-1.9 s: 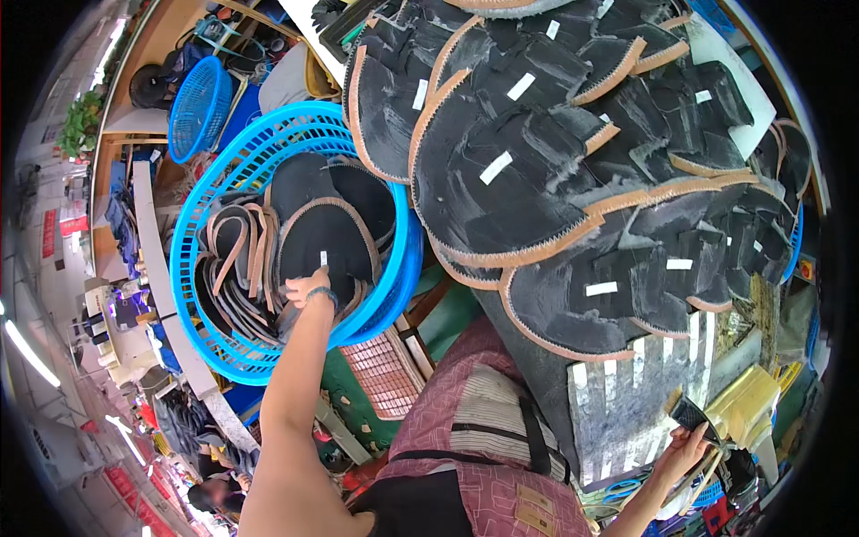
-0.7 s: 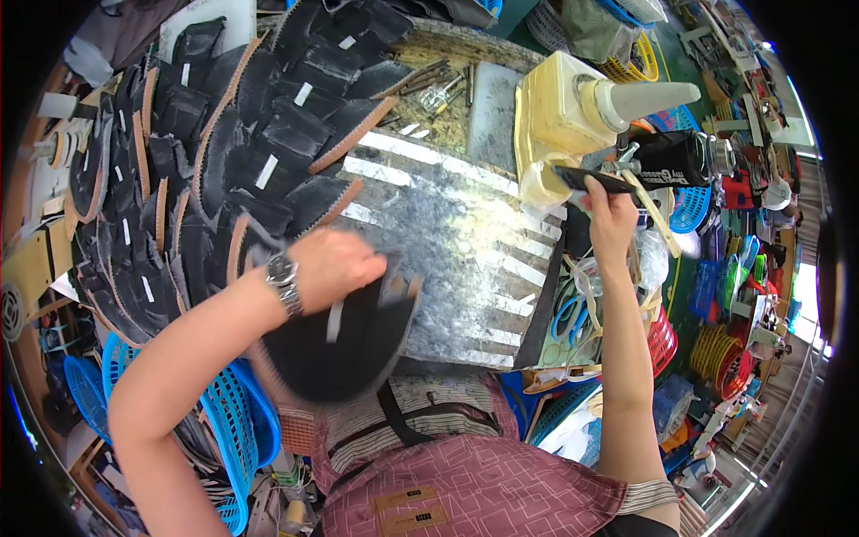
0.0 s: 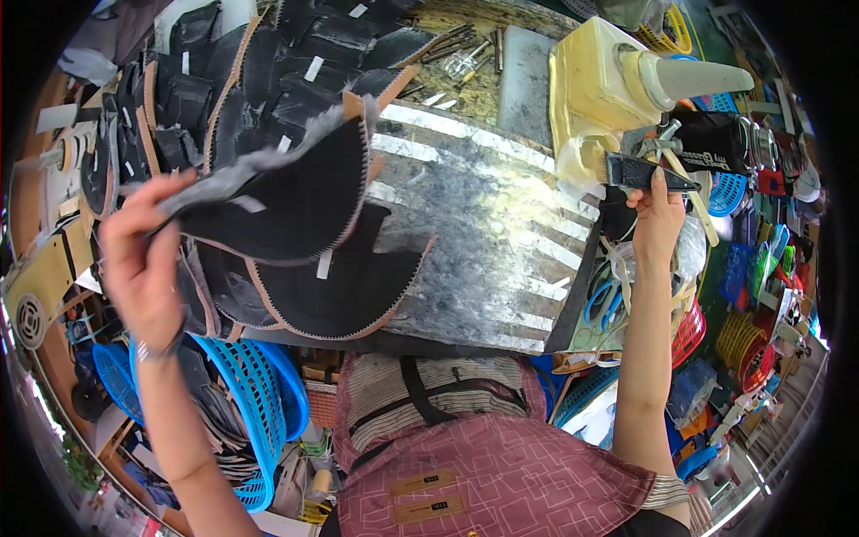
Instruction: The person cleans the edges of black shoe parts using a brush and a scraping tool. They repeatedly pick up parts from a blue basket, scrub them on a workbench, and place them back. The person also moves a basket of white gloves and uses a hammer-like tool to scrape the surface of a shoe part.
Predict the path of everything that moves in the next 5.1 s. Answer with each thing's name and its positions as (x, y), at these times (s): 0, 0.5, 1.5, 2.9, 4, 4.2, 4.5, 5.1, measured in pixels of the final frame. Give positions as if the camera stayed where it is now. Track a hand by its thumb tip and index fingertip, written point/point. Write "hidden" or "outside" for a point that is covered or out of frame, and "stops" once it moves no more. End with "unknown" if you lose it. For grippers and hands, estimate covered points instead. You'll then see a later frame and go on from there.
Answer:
black-handled glue brush: (642, 173) (634, 227) (521, 299) (488, 226) (611, 250) (592, 231) (628, 221) (610, 175)
black shoe upper with tan trim: (275, 199) (426, 294) (419, 286) (435, 287) (171, 200) (91, 204) stops
black shoe upper with tan trim: (329, 275) (329, 275) (329, 275) (329, 275) (329, 275) (329, 275) (280, 260) (405, 255)
left hand: (168, 219)/(159, 212) (482, 270)/(505, 255) (450, 330)/(461, 299) (364, 262)/(373, 264) (92, 280)/(104, 268) (66, 260)/(64, 258) (309, 231)/(289, 190) (451, 258)/(472, 230)
right hand: (657, 172)/(651, 162) (659, 219)/(642, 216) (507, 296)/(523, 292) (465, 260)/(463, 250) (634, 259)/(624, 256) (613, 237)/(608, 242) (640, 229)/(634, 219) (623, 164)/(611, 170)

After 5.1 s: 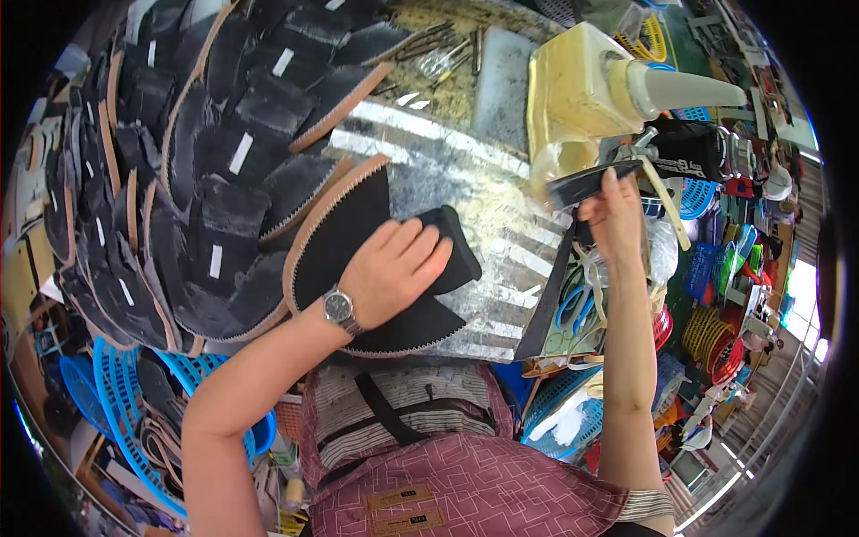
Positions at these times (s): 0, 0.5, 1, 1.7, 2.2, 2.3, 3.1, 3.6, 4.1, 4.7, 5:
black-handled glue brush: (588, 183) (479, 173) (491, 275) (445, 301) (613, 190) (623, 169) (356, 359) (555, 227) (552, 217) (577, 202) (559, 227)
black shoe upper with tan trim: (376, 266) (378, 262) (371, 264) (380, 264) (383, 269) (388, 270) (390, 269) (381, 312) (68, 255) stops
black shoe upper with tan trim: hidden hidden hidden hidden hidden hidden hidden hidden (147, 386) (141, 385) (234, 472)
left hand: (422, 266)/(445, 238) (420, 295)/(438, 262) (420, 300)/(422, 272) (341, 262)/(316, 201) (338, 268)/(311, 212) (332, 266)/(299, 214) (317, 243)/(325, 244) (315, 313)/(325, 300) (105, 387)/(104, 385) (139, 405)/(131, 397) (193, 457)/(199, 448)
right hand: (602, 172)/(589, 178) (468, 180)/(475, 174) (474, 276)/(491, 271) (441, 307)/(444, 289) (622, 199)/(621, 194) (617, 169)/(616, 166) (379, 355)/(355, 345) (565, 231)/(559, 226) (570, 207)/(556, 211) (602, 196)/(587, 200) (583, 226)/(575, 222)

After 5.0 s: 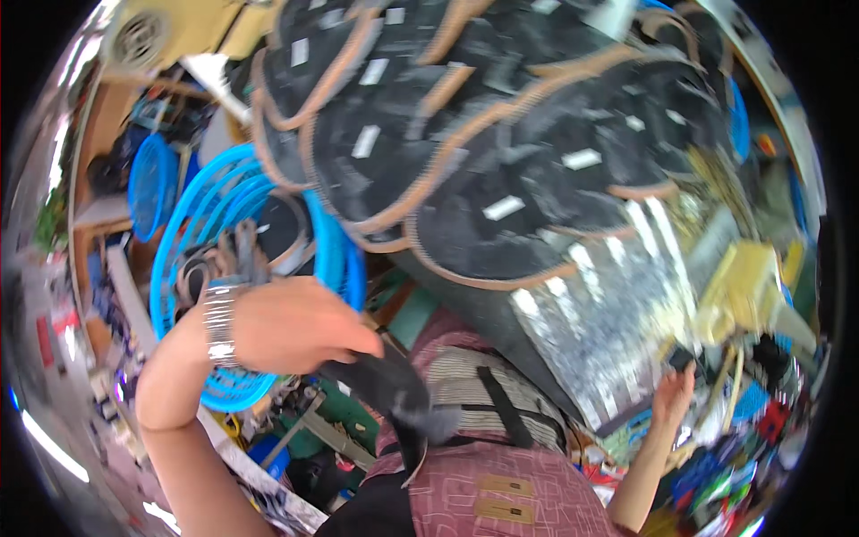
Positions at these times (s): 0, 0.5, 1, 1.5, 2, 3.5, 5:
black-handled glue brush: (680, 358) (726, 371) (727, 352) (679, 277) (661, 362) (639, 334) (685, 343)
black shoe upper with tan trim: (383, 389) (585, 324) (582, 320) (580, 317) (579, 316) (582, 323) (341, 90)
left hand: (345, 347)/(365, 343) (611, 351)/(637, 340) (587, 372)/(624, 347) (587, 370)/(624, 344) (585, 369)/(615, 339) (553, 285)/(555, 279) (255, 202)/(253, 192)
right hand: (694, 366)/(691, 362) (728, 377)/(723, 372) (732, 351)/(723, 347) (669, 288)/(668, 280) (653, 352)/(658, 357) (641, 341)/(643, 332) (699, 347)/(692, 344)

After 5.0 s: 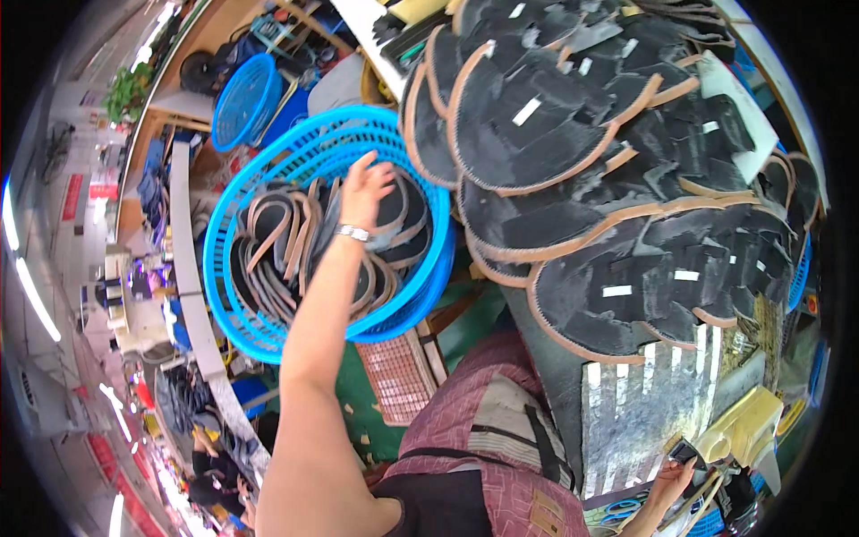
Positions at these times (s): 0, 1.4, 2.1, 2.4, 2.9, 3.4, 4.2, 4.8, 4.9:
black-handled glue brush: (686, 452) (693, 398) (687, 461) (699, 478) (714, 477) (696, 488) (655, 457) stops
black shoe upper with tan trim: hidden (372, 240) (380, 200) (496, 448) (635, 388) (671, 413) (635, 426) (651, 410) (646, 404)
left hand: (374, 172)/(373, 160) (372, 302)/(378, 292) (342, 190)/(335, 178) (522, 410)/(542, 399) (655, 443)/(666, 439) (619, 465)/(647, 459) (664, 409)/(654, 383) (653, 393)/(683, 402) (657, 373)/(684, 379)
right hand: (695, 460)/(690, 455) (708, 404)/(701, 407) (693, 467)/(690, 465) (704, 486)/(701, 479) (716, 476)/(711, 473) (708, 498)/(702, 489) (648, 454)/(657, 451) stops

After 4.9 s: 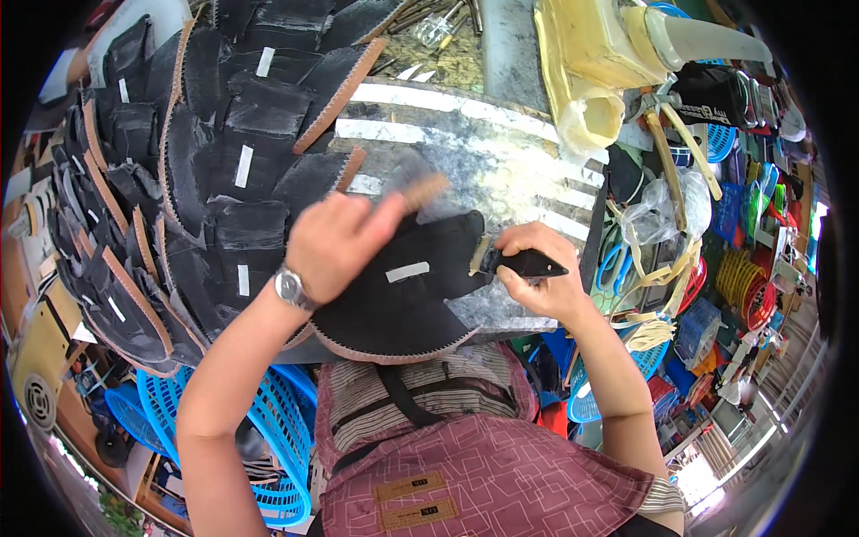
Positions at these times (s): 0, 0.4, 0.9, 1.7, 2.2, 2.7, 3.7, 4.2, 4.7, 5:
black-handled glue brush: (518, 262) (533, 203) (522, 299) (652, 125) (381, 334) (490, 215) (366, 348) (620, 245) (578, 190) (556, 180)
black shoe upper with tan trim: (396, 278) (387, 264) (386, 264) (396, 268) (395, 262) (401, 267) (395, 268) (372, 309) (80, 190) (80, 190)
black shoe upper with tan trim: hidden hidden hidden hidden hidden hidden hidden (182, 458) (182, 458) (215, 424)
left hand: (376, 228)/(396, 192) (427, 289)/(461, 244) (431, 288)/(449, 249) (347, 289)/(309, 223) (330, 274)/(311, 229) (331, 270)/(312, 228) (334, 235)/(332, 226) (248, 325)/(241, 322) (110, 375)/(109, 369) (217, 389)/(212, 404)
right hand: (502, 272)/(513, 253) (518, 213)/(523, 198) (510, 291)/(524, 289) (657, 132)/(655, 127) (378, 342)/(391, 319) (486, 225)/(481, 221) (384, 346)/(360, 335) (624, 246)/(614, 240) (606, 186)/(596, 186) (588, 174)/(581, 176)

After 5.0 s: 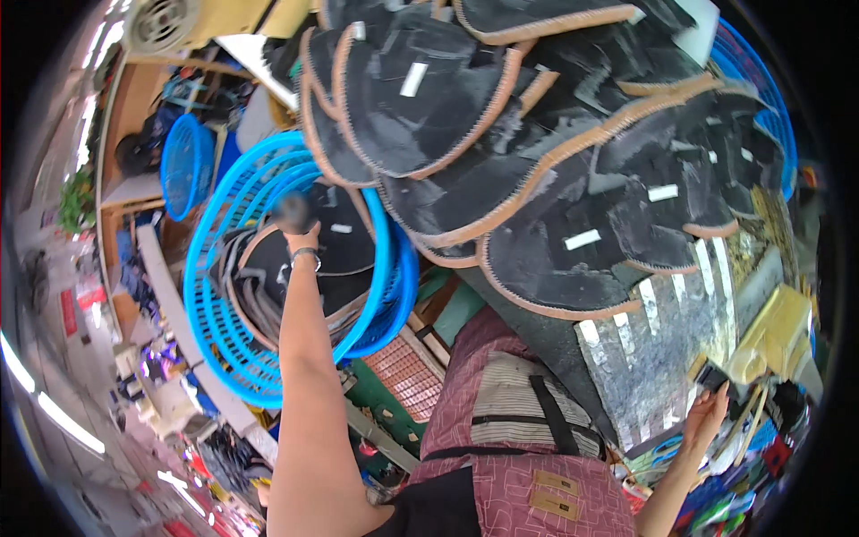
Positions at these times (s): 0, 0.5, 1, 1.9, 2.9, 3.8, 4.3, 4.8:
black-handled glue brush: (711, 377) (741, 403) (753, 395) (717, 336) (763, 389) (690, 339) (593, 401) (692, 440)
black shoe upper with tan trim: (285, 248) (352, 302) (603, 358) (593, 336) (621, 346) (617, 345) (618, 352) (627, 382)
left hand: (317, 226)/(293, 230) (274, 270)/(276, 250) (686, 366)/(692, 365) (616, 385)/(656, 369) (596, 338)/(648, 288) (608, 294)/(605, 293) (616, 299)/(614, 295) (625, 353)/(639, 350)
right hand: (725, 390)/(722, 388) (743, 416)/(741, 408) (763, 398)/(756, 397) (708, 338)/(709, 333) (766, 387)/(760, 386) (667, 344)/(673, 334) (601, 414)/(602, 403) (697, 447)/(695, 430)

